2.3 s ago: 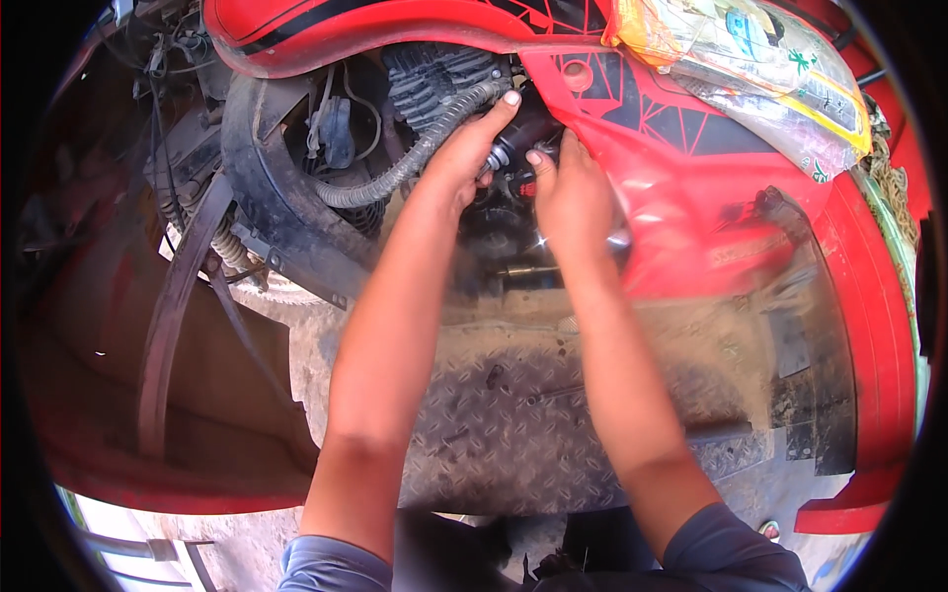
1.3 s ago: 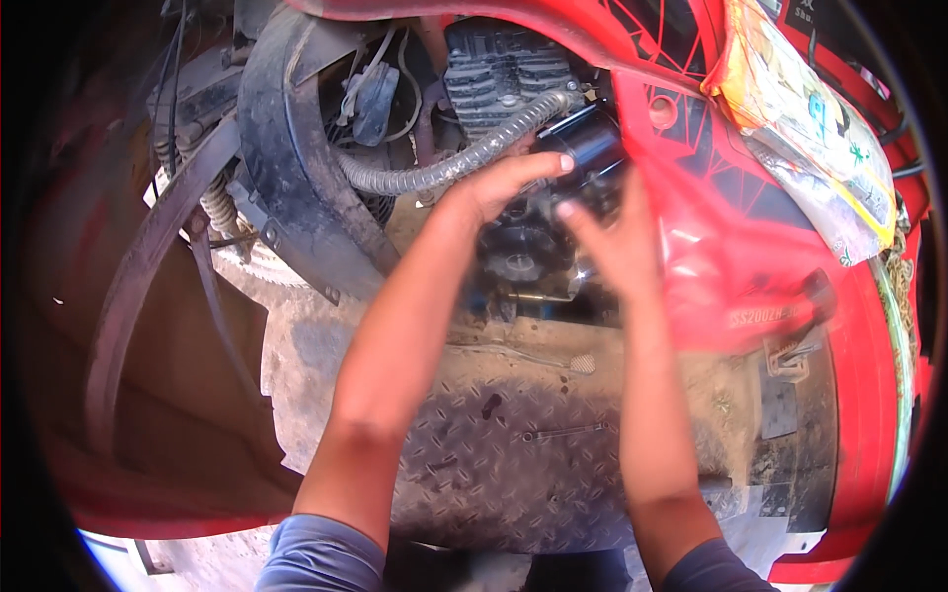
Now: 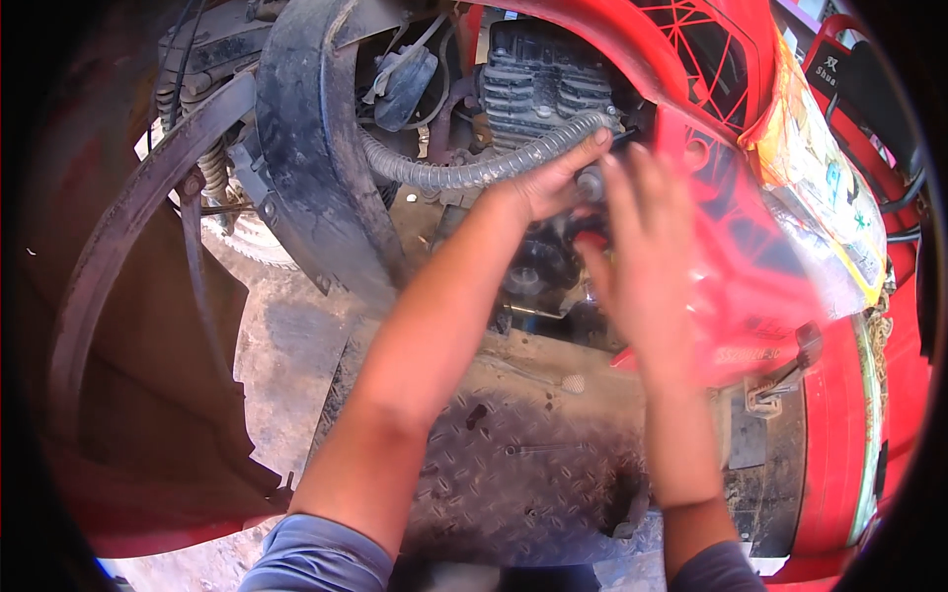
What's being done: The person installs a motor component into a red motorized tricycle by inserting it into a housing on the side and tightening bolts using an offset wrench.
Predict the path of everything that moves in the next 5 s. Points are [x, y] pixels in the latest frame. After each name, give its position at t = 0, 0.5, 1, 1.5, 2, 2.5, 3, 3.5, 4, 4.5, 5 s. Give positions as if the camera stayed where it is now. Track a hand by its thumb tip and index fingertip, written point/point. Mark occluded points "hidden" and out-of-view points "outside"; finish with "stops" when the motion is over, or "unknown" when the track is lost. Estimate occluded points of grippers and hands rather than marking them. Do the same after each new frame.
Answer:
black cylindrical starter motor: [597, 178] [590, 195] [598, 205] [603, 206] [599, 205] [612, 199] [590, 186] [605, 169] [600, 159] [624, 162] [618, 179]
left hand: [600, 124]/[630, 155] [597, 134]/[619, 147] [603, 138]/[625, 144] [608, 130]/[627, 130] [609, 126]/[637, 139] [603, 135]/[627, 138] [595, 136]/[613, 144] [574, 102]/[612, 143] [609, 183]/[605, 141] [631, 206]/[602, 170] [631, 196]/[615, 157]
right hand: [601, 240]/[612, 161] [601, 218]/[591, 156] [605, 226]/[590, 169] [608, 226]/[597, 153] [593, 220]/[605, 158] [598, 228]/[625, 160] [576, 224]/[616, 163] [596, 156]/[625, 143] [614, 270]/[630, 221] [633, 228]/[623, 222] [635, 177]/[622, 176]

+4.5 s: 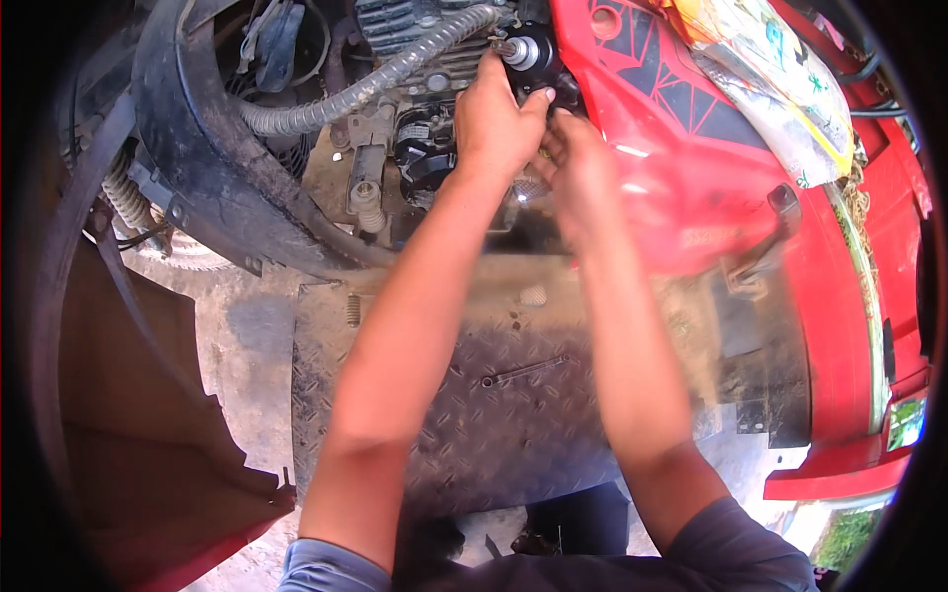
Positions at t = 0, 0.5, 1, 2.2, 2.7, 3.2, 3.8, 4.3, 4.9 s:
black cylindrical starter motor: [532, 53] [531, 74] hidden [543, 78] [546, 87] [549, 88] [545, 88] [531, 72] hidden
left hand: [550, 96]/[510, 68] [549, 88]/[523, 54] [549, 95]/[532, 65] [549, 64]/[537, 56] [553, 70]/[540, 32] [554, 71]/[550, 38] [546, 67]/[544, 50] [533, 56]/[544, 50] [524, 63]/[533, 49]
right hand: [557, 119]/[548, 118] [547, 66]/[537, 71] [529, 70]/[547, 91] [559, 68]/[547, 84] [573, 47]/[555, 59] [575, 58]/[575, 58] [556, 67]/[554, 92] [542, 45]/[554, 32] [542, 41]/[546, 23]

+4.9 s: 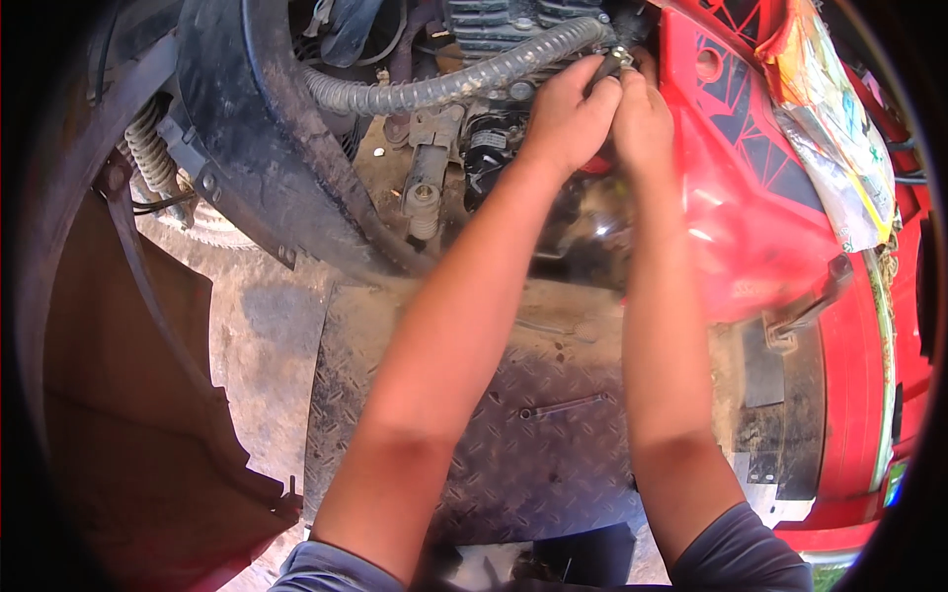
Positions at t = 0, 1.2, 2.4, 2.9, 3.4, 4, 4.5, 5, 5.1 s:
left hand: [613, 88]/[620, 74] [621, 83]/[608, 68] [582, 102]/[583, 87] [577, 104]/[580, 94] [568, 102]/[574, 82] [588, 99]/[592, 90] [595, 97]/[599, 80] stops
right hand: [634, 68]/[633, 49] [627, 69]/[613, 87] [633, 65]/[620, 68] [624, 121]/[622, 125] [603, 70]/[593, 80] [607, 71]/[594, 84] [627, 70]/[607, 80] [620, 78]/[603, 83] [619, 75]/[600, 80]

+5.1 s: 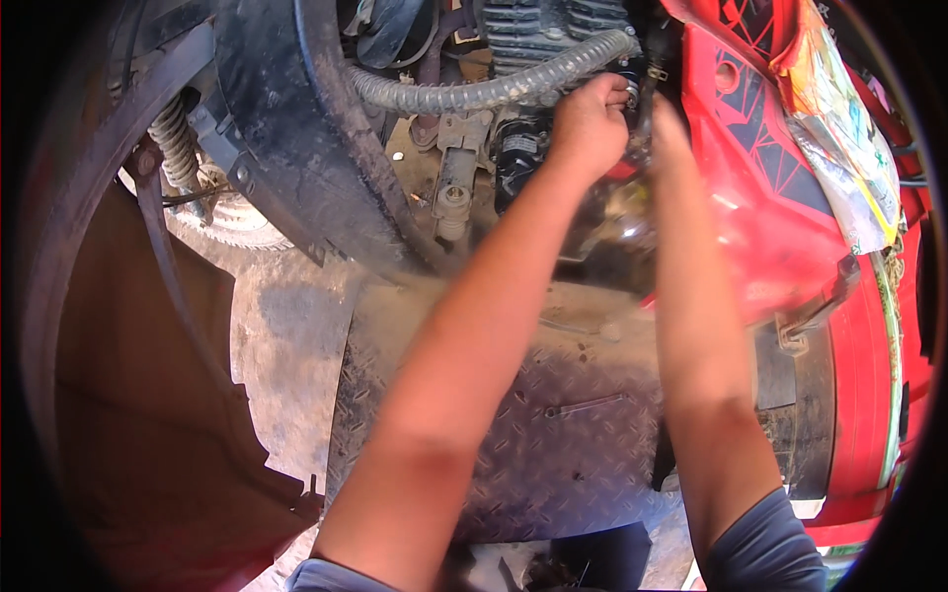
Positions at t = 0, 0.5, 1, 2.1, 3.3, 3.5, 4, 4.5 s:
black cylindrical starter motor: [633, 89] [629, 99] [628, 111] [627, 114] [611, 111] stops
left hand: [612, 107]/[624, 84] [608, 110]/[618, 87] [599, 109]/[605, 90] [595, 104]/[602, 91] [592, 107]/[594, 87] [599, 115]/[599, 89] [598, 114]/[595, 102] [597, 109]/[597, 93]

